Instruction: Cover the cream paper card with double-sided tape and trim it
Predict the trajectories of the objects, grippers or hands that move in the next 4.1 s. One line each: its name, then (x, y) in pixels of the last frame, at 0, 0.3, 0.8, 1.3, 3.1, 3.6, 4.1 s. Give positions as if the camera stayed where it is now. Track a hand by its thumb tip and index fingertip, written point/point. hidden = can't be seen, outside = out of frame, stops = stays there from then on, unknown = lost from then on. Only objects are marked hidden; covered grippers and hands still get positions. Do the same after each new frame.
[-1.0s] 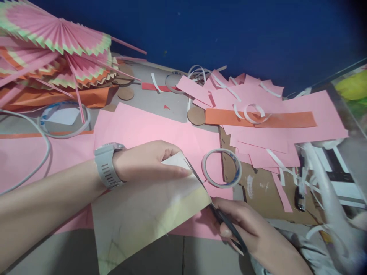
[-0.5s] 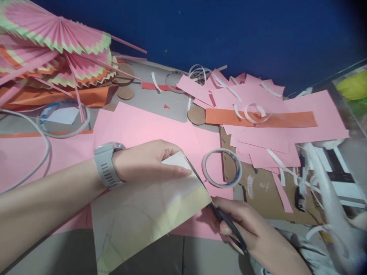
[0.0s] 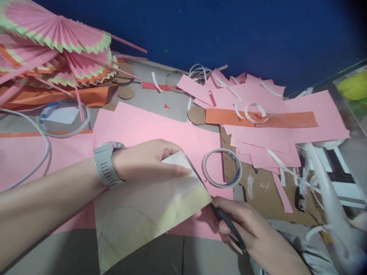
cream paper card: (147, 208) (148, 207) (147, 206) (146, 206) (154, 196) (151, 197) (139, 203)
black-handled scissors: (214, 208) (215, 208) (215, 207) (215, 207) (226, 218) (253, 203) (280, 188)
left hand: (193, 172)/(182, 174) (193, 171)/(183, 174) (191, 167)/(177, 173) (190, 168)/(175, 171) (191, 171)/(186, 173) (192, 180)/(189, 173) (187, 174)/(169, 181)
right hand: (210, 214)/(214, 226) (209, 212)/(217, 226) (209, 215)/(209, 223) (207, 214)/(210, 224) (252, 241)/(210, 238) unknown

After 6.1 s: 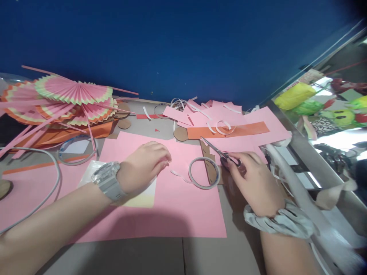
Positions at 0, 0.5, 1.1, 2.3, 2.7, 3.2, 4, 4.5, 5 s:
cream paper card: (138, 195) (138, 195) (138, 195) (138, 195) (138, 195) (138, 195) (138, 195) (130, 189) (129, 185)
left hand: (168, 161)/(170, 165) (172, 151)/(174, 150) (163, 142)/(163, 135) (155, 132)/(152, 117) (155, 130)/(163, 129) (153, 127)/(181, 145) (155, 145)/(157, 143) (149, 190)/(144, 161) (156, 160)/(152, 134)
right hand: (229, 161)/(226, 156) (199, 176)/(200, 175) (198, 175)/(199, 175) (203, 173)/(201, 175) (203, 173)/(201, 170) (192, 163)/(184, 168) (217, 127)/(216, 131) (214, 149)/(216, 155) (194, 175)/(201, 179)

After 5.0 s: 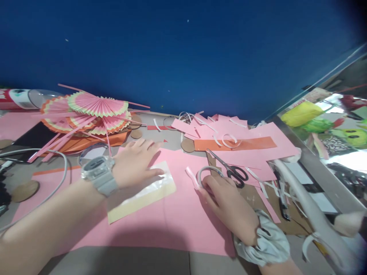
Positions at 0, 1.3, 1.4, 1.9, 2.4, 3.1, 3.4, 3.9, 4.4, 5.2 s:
cream paper card: (141, 192) (168, 190) (168, 190) (168, 190) (168, 190) (168, 190) (168, 190) (168, 190) (168, 190) (162, 186)
double-sided tape roll: (210, 181) (187, 189) (187, 188) (184, 195) (200, 181) (207, 174) (209, 170) (218, 168) (202, 174) (199, 175)
left hand: (165, 170)/(162, 145) (172, 181)/(177, 162) (172, 179)/(177, 161) (173, 179)/(177, 161) (183, 188)/(174, 191) (177, 170)/(165, 177) (174, 171)/(157, 178) (162, 181)/(155, 191) (150, 207)/(142, 220) (142, 208)/(141, 234)
right hand: (201, 187)/(207, 192) (191, 204)/(190, 209) (191, 205)/(189, 209) (192, 215)/(187, 218) (198, 198)/(198, 201) (210, 185)/(203, 177) (213, 183)/(211, 178) (216, 185)/(217, 186) (199, 187)/(204, 185) (170, 199)/(167, 202)

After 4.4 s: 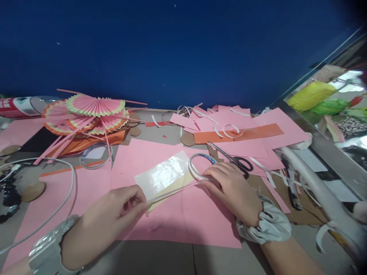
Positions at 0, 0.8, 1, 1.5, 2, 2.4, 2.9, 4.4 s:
cream paper card: (166, 178) (160, 180) (160, 181) (163, 179) (161, 171) stops
left hand: (149, 201)/(142, 214) (140, 202)/(142, 227) (149, 207)/(151, 231) (122, 199)/(136, 183) (137, 246)/(154, 199) (142, 242)/(156, 196) (135, 247)/(153, 198) (135, 242)/(150, 196)
right hand: (199, 180)/(206, 177) (170, 193)/(167, 196) (172, 189)/(164, 170) (174, 192)/(176, 201) (157, 189)/(163, 196) (153, 185)/(156, 191) (153, 188)/(157, 193) (153, 189)/(157, 193)

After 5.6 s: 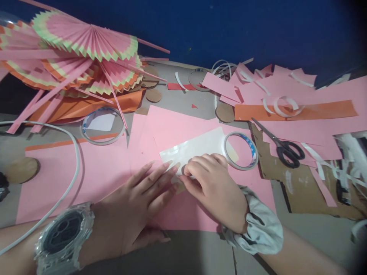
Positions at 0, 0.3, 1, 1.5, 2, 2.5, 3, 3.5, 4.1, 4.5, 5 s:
left hand: (168, 235)/(178, 185) (168, 237)/(179, 186) (173, 236)/(180, 186) (169, 231)/(178, 187) (171, 227)/(184, 184) (168, 227)/(182, 185) (170, 225)/(184, 184) (170, 228)/(184, 184) (171, 227)/(184, 184) (169, 224)/(184, 185) (167, 225)/(184, 186)
right hand: (183, 173)/(189, 181) (185, 173)/(189, 180) (205, 168)/(192, 149) (244, 154)/(225, 141) (212, 164)/(212, 169) (225, 154)/(212, 151) (198, 174)/(197, 170) (199, 171)/(194, 176) (205, 163)/(199, 168) (256, 145)/(255, 145) (279, 134)/(275, 135)

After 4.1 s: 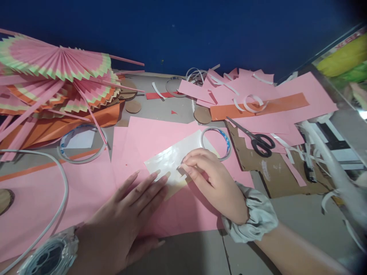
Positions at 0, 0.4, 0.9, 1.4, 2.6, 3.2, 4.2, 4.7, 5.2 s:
left hand: (162, 235)/(170, 190) (161, 232)/(170, 191) (158, 234)/(170, 191) (161, 235)/(169, 191) (161, 235)/(171, 191) (159, 230)/(169, 191) (162, 234)/(171, 192) (159, 228)/(171, 191) (160, 231)/(169, 189)
right hand: (186, 167)/(182, 172) (225, 144)/(224, 145) (246, 131)/(243, 132) (218, 150)/(210, 150) (192, 174)/(186, 173) (200, 167)/(198, 163) (249, 135)/(249, 152) (198, 164)/(190, 159) (187, 168)/(199, 171)

